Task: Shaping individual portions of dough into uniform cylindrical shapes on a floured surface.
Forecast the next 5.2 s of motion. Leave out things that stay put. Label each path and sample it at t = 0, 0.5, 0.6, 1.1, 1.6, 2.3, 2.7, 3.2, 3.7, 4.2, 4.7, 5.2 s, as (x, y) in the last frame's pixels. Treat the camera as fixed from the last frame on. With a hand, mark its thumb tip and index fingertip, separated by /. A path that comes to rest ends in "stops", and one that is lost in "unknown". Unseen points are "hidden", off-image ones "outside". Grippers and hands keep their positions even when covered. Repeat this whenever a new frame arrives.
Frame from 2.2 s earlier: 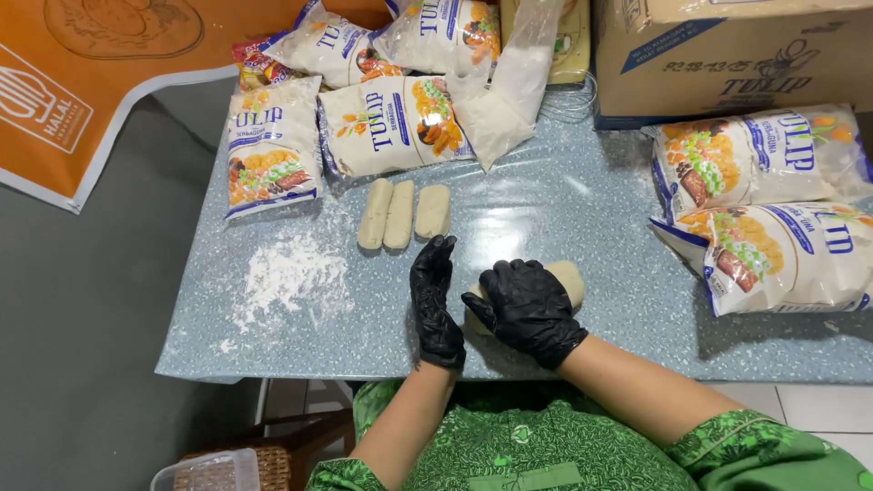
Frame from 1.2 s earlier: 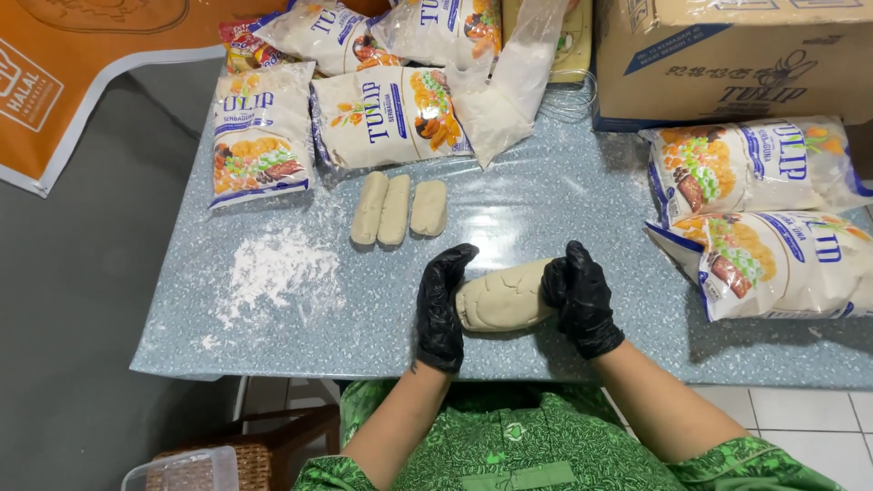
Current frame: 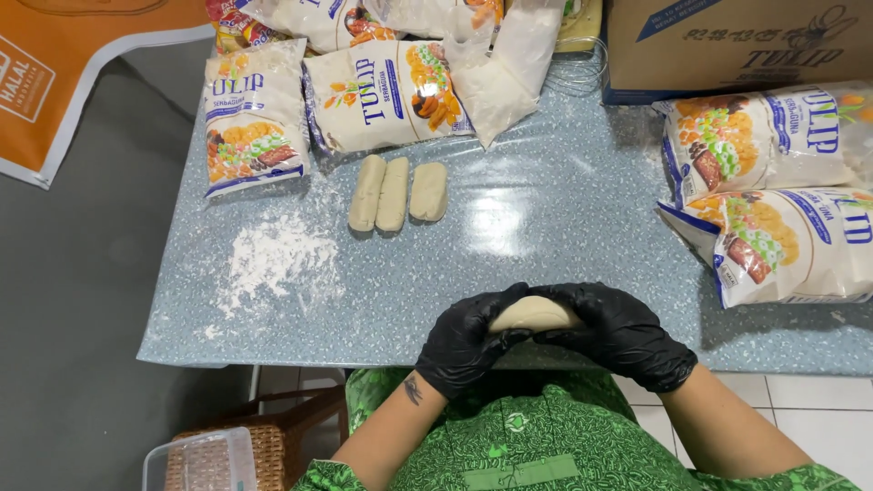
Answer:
large pale dough log: (533, 316) (521, 273) (518, 273) (524, 261) (523, 261) (528, 260) (528, 268) (525, 252) (516, 236) (512, 236) (526, 236) (519, 234)
left hand: (529, 328)/(524, 285) (510, 301)/(510, 249) (510, 295)/(509, 248) (486, 289)/(487, 221) (515, 271)/(513, 230) (523, 254)/(524, 226) (513, 289)/(519, 235) (507, 289)/(499, 213) (498, 268)/(492, 209) (499, 260)/(500, 205) (513, 235)/(513, 199) (518, 195)/(506, 208)
right hand: (542, 338)/(539, 295) (526, 302)/(529, 249) (525, 295)/(527, 252) (546, 288)/(545, 239) (541, 282)/(536, 247) (521, 255)/(517, 233) (535, 290)/(534, 245) (540, 290)/(545, 213) (525, 256)/(535, 213) (518, 250)/(516, 209) (538, 237)/(544, 216) (522, 191)/(533, 212)

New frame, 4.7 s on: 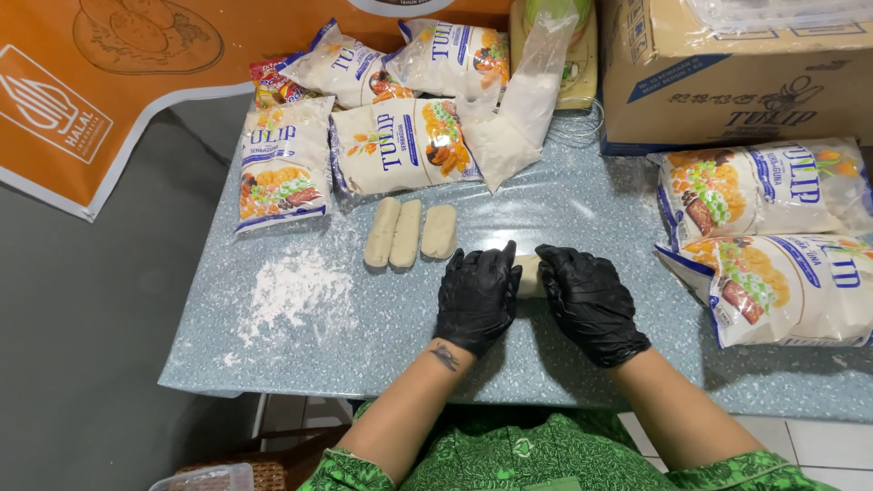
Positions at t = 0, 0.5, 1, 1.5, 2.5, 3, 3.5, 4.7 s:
large pale dough log: (528, 276) (523, 274) (521, 270) (527, 261) (523, 256) (522, 259) (542, 277) (532, 330)
left hand: (516, 274)/(516, 241) (521, 237)/(510, 249) (515, 220)/(509, 228) (460, 206)/(471, 190) (420, 193)/(437, 176) (447, 195)/(459, 182) (541, 243)/(531, 241) (526, 302)/(510, 302)
right hand: (540, 277)/(546, 257) (524, 234)/(535, 254) (520, 232)/(531, 242) (492, 228)/(503, 238) (454, 237)/(469, 238) (495, 232)/(506, 218) (558, 251)/(555, 245) (538, 309)/(538, 293)

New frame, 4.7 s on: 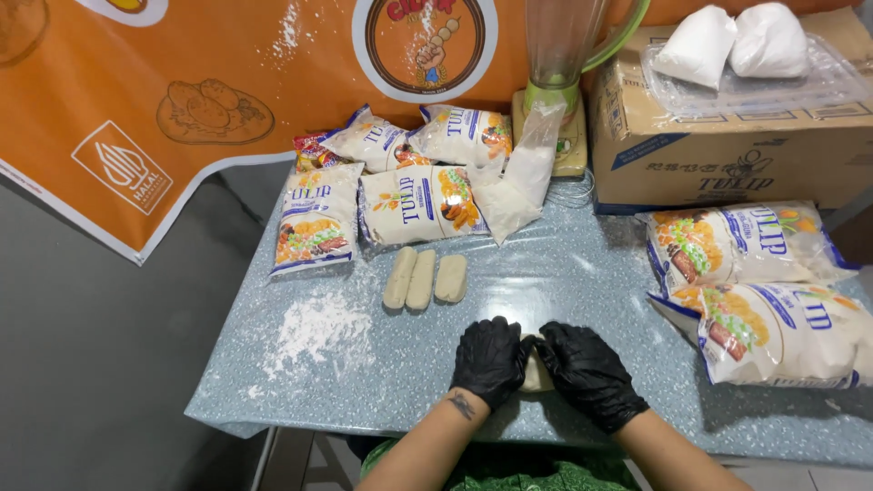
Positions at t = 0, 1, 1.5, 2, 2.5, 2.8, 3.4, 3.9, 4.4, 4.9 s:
large pale dough log: (536, 368) (537, 305) (536, 299) (546, 334) (537, 321) (534, 281) (532, 269) (536, 295) (541, 325) (535, 283)
left hand: (529, 340)/(515, 342) (535, 284)/(530, 284) (534, 272)/(524, 281) (544, 374)/(551, 322) (537, 306)/(528, 277) (537, 271)/(522, 247) (530, 275)/(523, 242) (537, 320)/(533, 275) (532, 352)/(526, 308) (527, 278)/(527, 243)
right hand: (541, 347)/(541, 334) (540, 281)/(545, 277) (536, 271)/(540, 270) (558, 374)/(556, 324) (534, 296)/(536, 271) (523, 263)/(526, 242) (516, 259)/(525, 238) (536, 322)/(544, 276) (559, 335)/(558, 309) (525, 276)/(529, 250)

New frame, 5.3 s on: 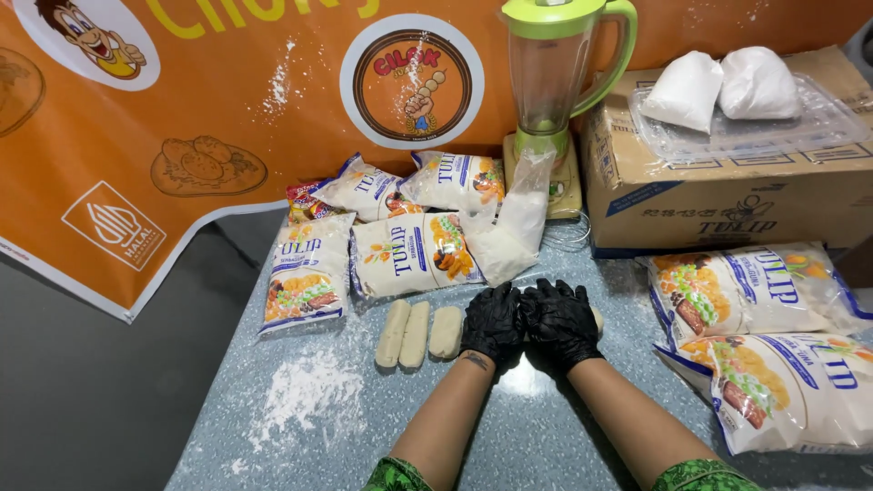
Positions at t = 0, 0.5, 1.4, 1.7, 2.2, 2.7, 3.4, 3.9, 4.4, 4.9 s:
large pale dough log: (535, 321) (532, 358) (546, 381) (554, 413) (538, 362) (529, 346) (544, 395) (534, 344) (534, 321) (547, 384)
left hand: (526, 315)/(520, 283) (515, 376)/(519, 339) (538, 369)/(532, 359) (545, 375)/(536, 370) (536, 322)/(526, 332) (528, 306)/(518, 322) (531, 387)/(528, 346) (529, 311)/(516, 311) (526, 305)/(520, 286) (536, 394)/(536, 362)
right hand: (514, 307)/(524, 288) (543, 370)/(545, 328) (563, 355)/(549, 343) (552, 363)/(544, 358) (534, 326)/(539, 325) (528, 311)/(533, 314) (554, 383)/(551, 356) (530, 329)/(540, 331) (517, 315)/(526, 297) (547, 370)/(546, 345)

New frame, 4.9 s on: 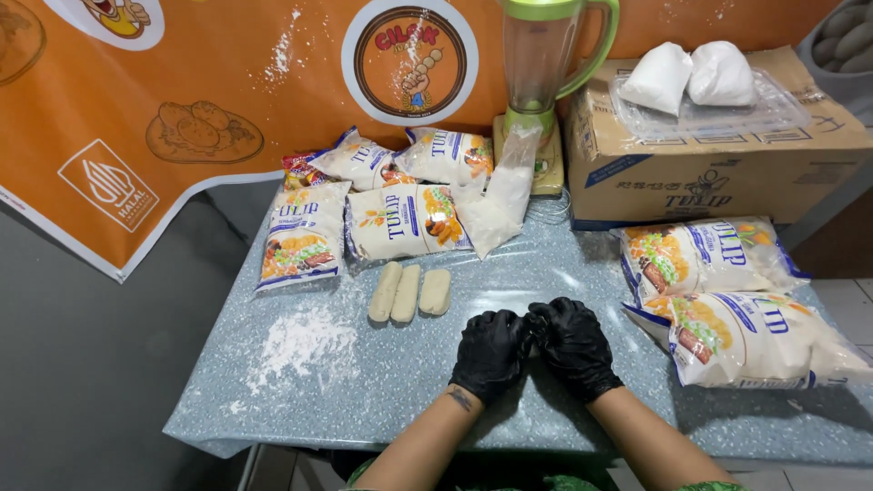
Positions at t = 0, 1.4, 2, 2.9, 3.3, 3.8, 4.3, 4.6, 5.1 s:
large pale dough log: (532, 340) (527, 307) (528, 322) (536, 345) (528, 332) (535, 373) (533, 369) (529, 354) (525, 323)
left hand: (522, 349)/(523, 320) (521, 347)/(519, 302) (474, 282)/(492, 283) (528, 321)/(521, 322) (526, 296)/(518, 311) (520, 408)/(530, 358) (470, 347)/(485, 322) (533, 378)/(511, 320) (518, 345)/(518, 299)
right hand: (533, 327)/(532, 306) (523, 348)/(534, 297) (595, 284)/(584, 267) (532, 312)/(543, 319) (527, 292)/(536, 309) (555, 402)/(545, 359) (594, 351)/(569, 327) (535, 386)/(544, 325) (521, 353)/(531, 306)

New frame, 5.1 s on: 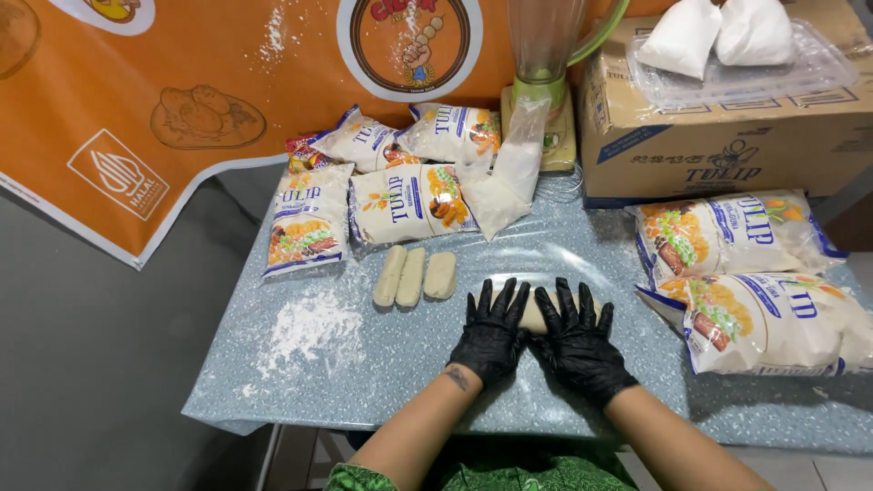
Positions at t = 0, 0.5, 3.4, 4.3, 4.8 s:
small dough cylinder: (389, 276) (389, 276) (389, 276) (371, 292) (244, 336)
left hand: (525, 334)/(526, 287) (499, 376)/(474, 324) outside/(99, 450) (266, 320)/(297, 320) (252, 323)/(272, 332)
right hand: (529, 341)/(541, 293) (556, 385)/(574, 329) (380, 299)/(408, 272) (365, 283)/(391, 281) (211, 331)/(234, 304)

